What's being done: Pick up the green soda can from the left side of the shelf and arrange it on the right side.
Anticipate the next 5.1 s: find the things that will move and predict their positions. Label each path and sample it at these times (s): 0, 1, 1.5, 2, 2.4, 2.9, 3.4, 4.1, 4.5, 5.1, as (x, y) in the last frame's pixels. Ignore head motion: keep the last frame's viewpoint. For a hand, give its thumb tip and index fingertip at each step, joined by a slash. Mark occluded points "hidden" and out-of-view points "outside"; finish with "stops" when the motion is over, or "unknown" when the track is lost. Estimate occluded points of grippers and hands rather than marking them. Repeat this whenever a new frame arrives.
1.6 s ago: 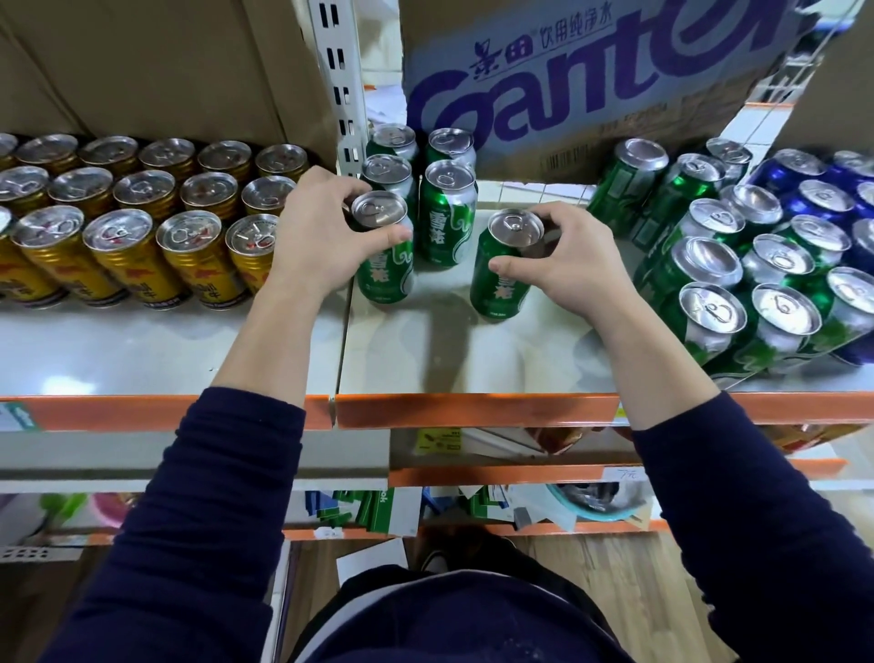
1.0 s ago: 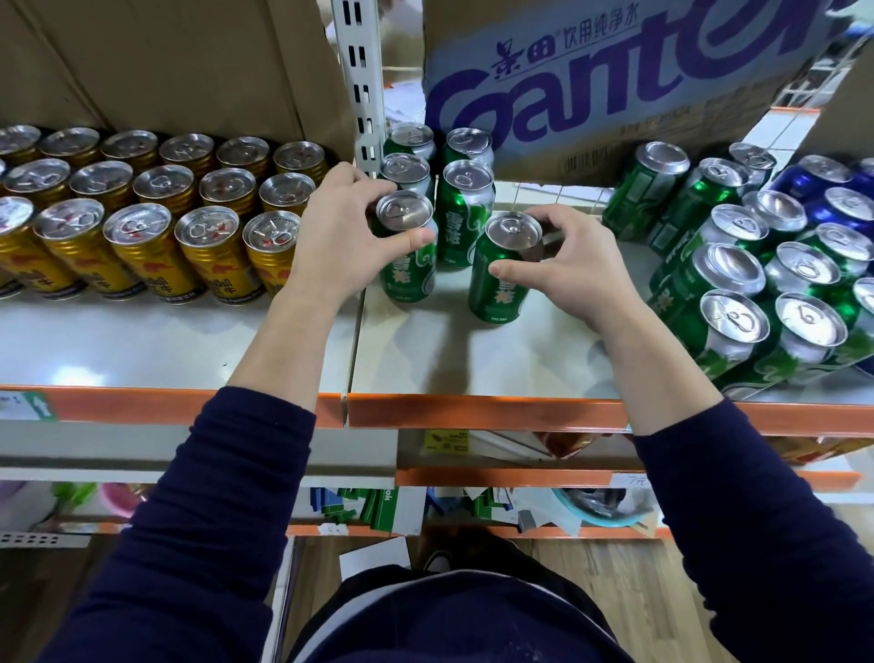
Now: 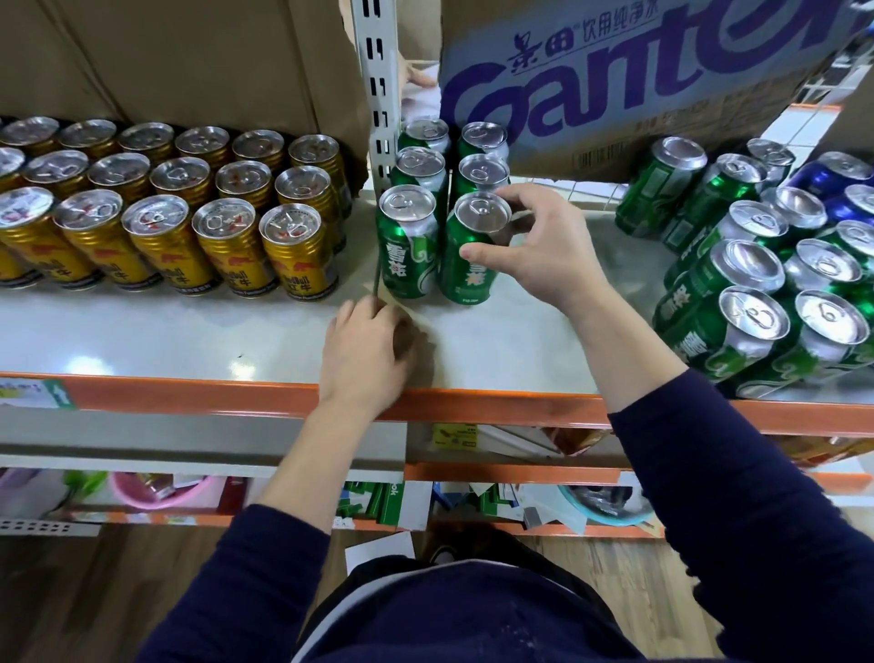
green soda can: (474, 250) (512, 242) stops
green soda can: (727, 335) (727, 335) (743, 336) (589, 266) (580, 263) (530, 176) (533, 178) (530, 146) stops
green soda can: (806, 344) (806, 344) (854, 342) (820, 325) (704, 263) (662, 254) (659, 251) (548, 205) (551, 204) (570, 181)
green soda can: (821, 269) (821, 269) (821, 269) (821, 269) (821, 269) (821, 269) (821, 269) hidden hidden (838, 284)
left hand: (413, 332)/(397, 320) (654, 317)/(639, 298) (778, 347)/(736, 288) (639, 251)/(566, 217) (608, 255)/(594, 213) (562, 166)/(532, 127) (564, 160)/(539, 126) (541, 339)/(527, 319) (533, 340)/(524, 321) (712, 352)/(673, 280)
right hand: (460, 249)/(484, 202) (771, 243)/(776, 223) (799, 364)/(787, 289) (779, 340)/(741, 270) (685, 284)/(658, 227) (630, 259)/(626, 212) (635, 242)/(642, 207) (539, 206)/(522, 155) (553, 197)/(558, 157) (786, 284)/(792, 237)

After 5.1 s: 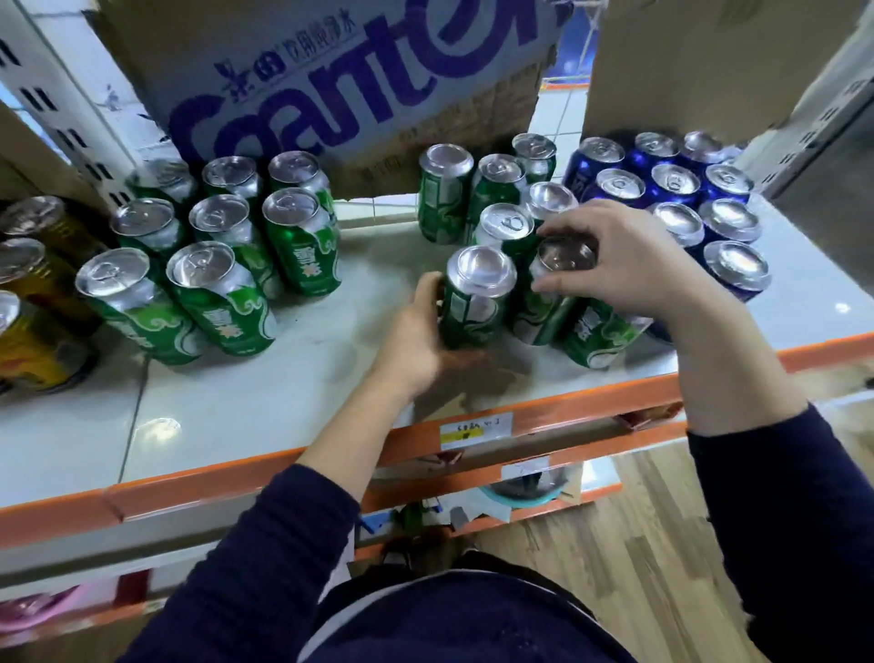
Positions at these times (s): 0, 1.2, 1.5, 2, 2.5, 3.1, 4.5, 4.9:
green soda can: (475, 298) (353, 323) (303, 300) (291, 292) (291, 281) stops
green soda can: (550, 290) (472, 309) (414, 293) (396, 286) (384, 247) (354, 197) (358, 168) (358, 168)
green soda can: (504, 230) (504, 230) (504, 230) (504, 230) (504, 230) (504, 230) (502, 263) (433, 287)
green soda can: (604, 332) (604, 332) (604, 332) (604, 332) (604, 332) (604, 332) (632, 321) (562, 321)
left hand: (494, 362)/(455, 292) (387, 313)/(350, 269) (333, 284)/(296, 232) (313, 281)/(285, 213) (367, 377)/(361, 363) (364, 378)/(357, 367) (526, 242)/(475, 236) (479, 243)/(411, 231)
right hand: (533, 288)/(538, 237) (463, 324)/(452, 261) (418, 295)/(400, 245) (382, 281)/(372, 226) (365, 226)/(380, 190) (339, 191)/(361, 166) (607, 298)/(619, 261) (559, 308)/(533, 244)

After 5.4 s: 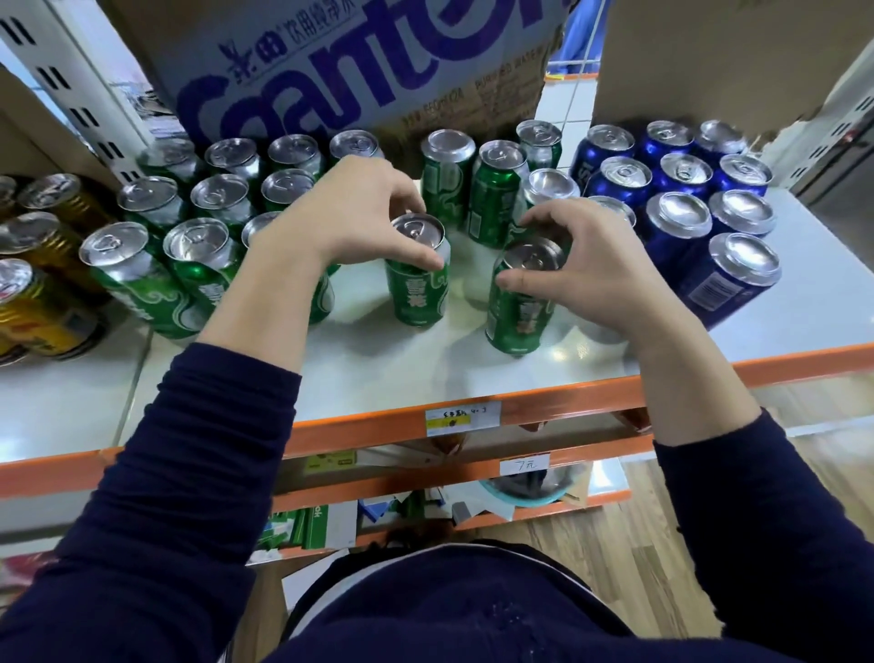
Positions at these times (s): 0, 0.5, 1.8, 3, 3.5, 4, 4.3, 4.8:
green soda can: (418, 272) (363, 221) (368, 197) stops
green soda can: (523, 297) (489, 281) (314, 265) (383, 242) stops
green soda can: (445, 176) (445, 176) (445, 176) (451, 174) (444, 187) (423, 311) (459, 298) (432, 321)
green soda can: (494, 193) (494, 193) (494, 193) (499, 184) (498, 182) (480, 220) (476, 221) (477, 229)
left hand: (445, 263)/(426, 219) (395, 198)/(357, 163) (339, 362)/(332, 364) (455, 176)/(442, 130) (457, 187)/(438, 136) (436, 311)/(425, 276) (475, 346)/(447, 276) (464, 301)/(425, 270)
right hand: (498, 278)/(518, 224) (468, 276)/(481, 231) (335, 260)/(365, 202) (493, 180)/(511, 156) (492, 189)/(497, 149) (474, 217)/(469, 167) (467, 229)/(463, 176) (466, 226)/(462, 174)

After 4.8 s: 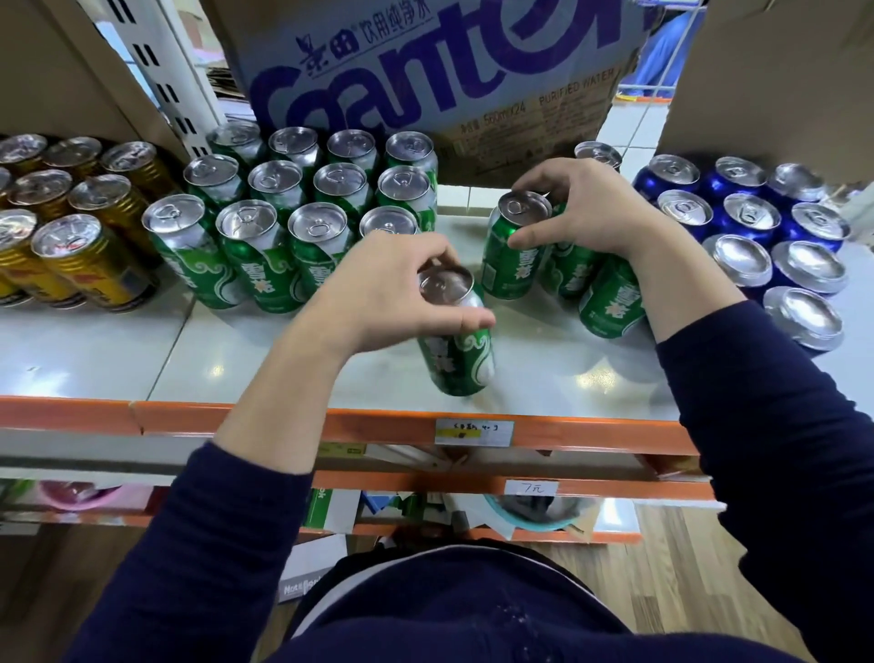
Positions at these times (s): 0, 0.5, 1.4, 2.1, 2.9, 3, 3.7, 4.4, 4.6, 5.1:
green soda can: (455, 332) (420, 330) (410, 326) (478, 236) (471, 247) (472, 198) stops
green soda can: (516, 246) (513, 245) (462, 188) (478, 157) stops
green soda can: (571, 271) (571, 271) (571, 271) (571, 271) (571, 271) (571, 271) (530, 290) (511, 306) (497, 304) (464, 274)
green soda can: (613, 299) (613, 299) (613, 299) (613, 299) (613, 299) (613, 299) (624, 279) (592, 278) stops
left hand: (490, 318)/(457, 280) (473, 331)/(429, 282) (443, 321)/(407, 276) (528, 214)/(471, 177) (524, 213)/(518, 169) (558, 231)/(562, 191) (533, 319)/(532, 247) (500, 348)/(496, 279) (508, 333)/(514, 255) (476, 286)/(474, 217)
right hand: (506, 241)/(511, 188) (496, 232)/(511, 192) (447, 171)/(486, 121) (552, 370)/(546, 346) (596, 335)/(592, 319) (641, 303)/(641, 283) (611, 268)/(640, 223) (586, 262)/(606, 220) stops

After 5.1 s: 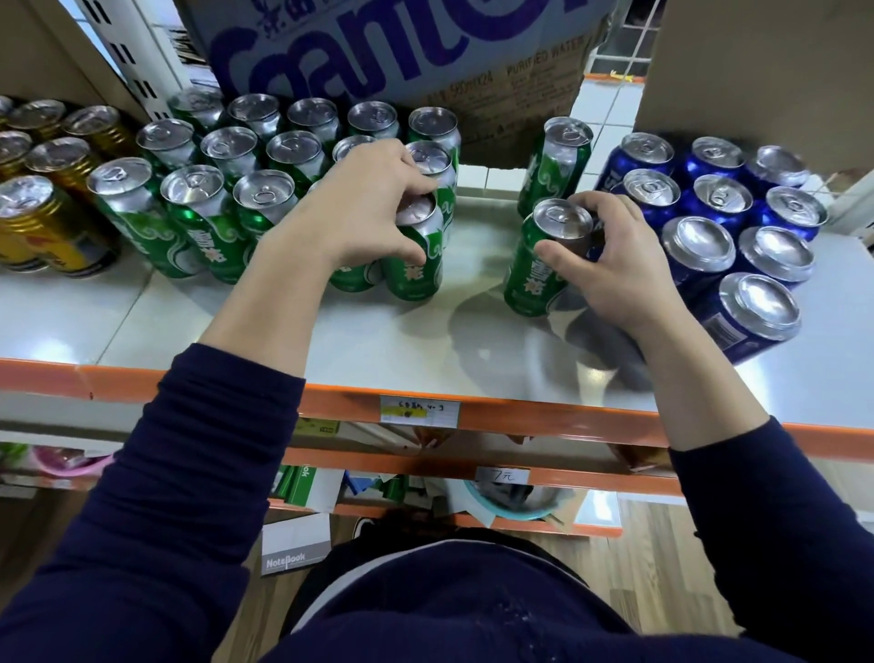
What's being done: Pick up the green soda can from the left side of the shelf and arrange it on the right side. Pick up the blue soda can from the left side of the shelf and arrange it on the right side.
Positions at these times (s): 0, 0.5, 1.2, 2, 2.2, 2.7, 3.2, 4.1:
green soda can: (548, 257) (548, 258) (546, 257) (496, 176) (488, 156) (491, 144) stops
green soda can: (556, 163) (556, 163) (556, 163) (556, 163) (556, 163) (548, 172) (540, 194) (483, 199)
left hand: (427, 262)/(430, 191) (454, 232)/(435, 181) (463, 146)/(412, 98) (441, 321)/(444, 313) (428, 344)/(422, 333) (424, 349)/(418, 334) (424, 351)/(417, 336) (423, 353)/(416, 343)
right hand: (539, 243)/(567, 198) (540, 244)/(568, 200) (539, 244)/(566, 197) (484, 153)/(508, 137) (475, 138)/(501, 125) (556, 123)/(571, 121) (547, 184)/(547, 119) (461, 193)/(494, 135)

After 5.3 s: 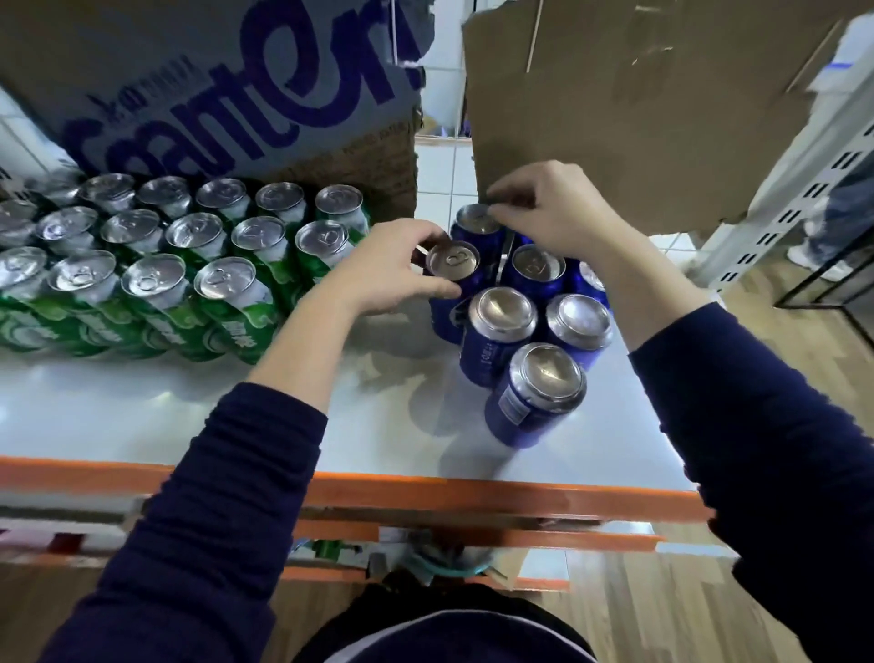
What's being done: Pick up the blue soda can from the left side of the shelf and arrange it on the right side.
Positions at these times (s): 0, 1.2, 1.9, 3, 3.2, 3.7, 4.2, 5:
blue Pepsi can: (453, 290) (329, 308) (327, 304) (339, 311) (367, 299) (384, 292) (362, 303) (415, 276)
blue Pepsi can: (478, 231) (454, 260) (419, 235) (424, 237) (424, 220) (424, 220) (429, 234) (437, 209)
left hand: (461, 291)/(454, 249) (406, 296)/(381, 253) (405, 294)/(380, 259) (413, 295)/(373, 274) (431, 281)/(400, 257) (430, 286)/(401, 263) (415, 292)/(385, 264) (432, 260)/(428, 213)
right hand: (494, 206)/(489, 193) (429, 245)/(464, 226) (401, 218)/(431, 181) (403, 215)/(435, 189) (458, 221)/(467, 200) (442, 203)/(450, 182) (413, 219)/(432, 180) (542, 249)/(536, 232)

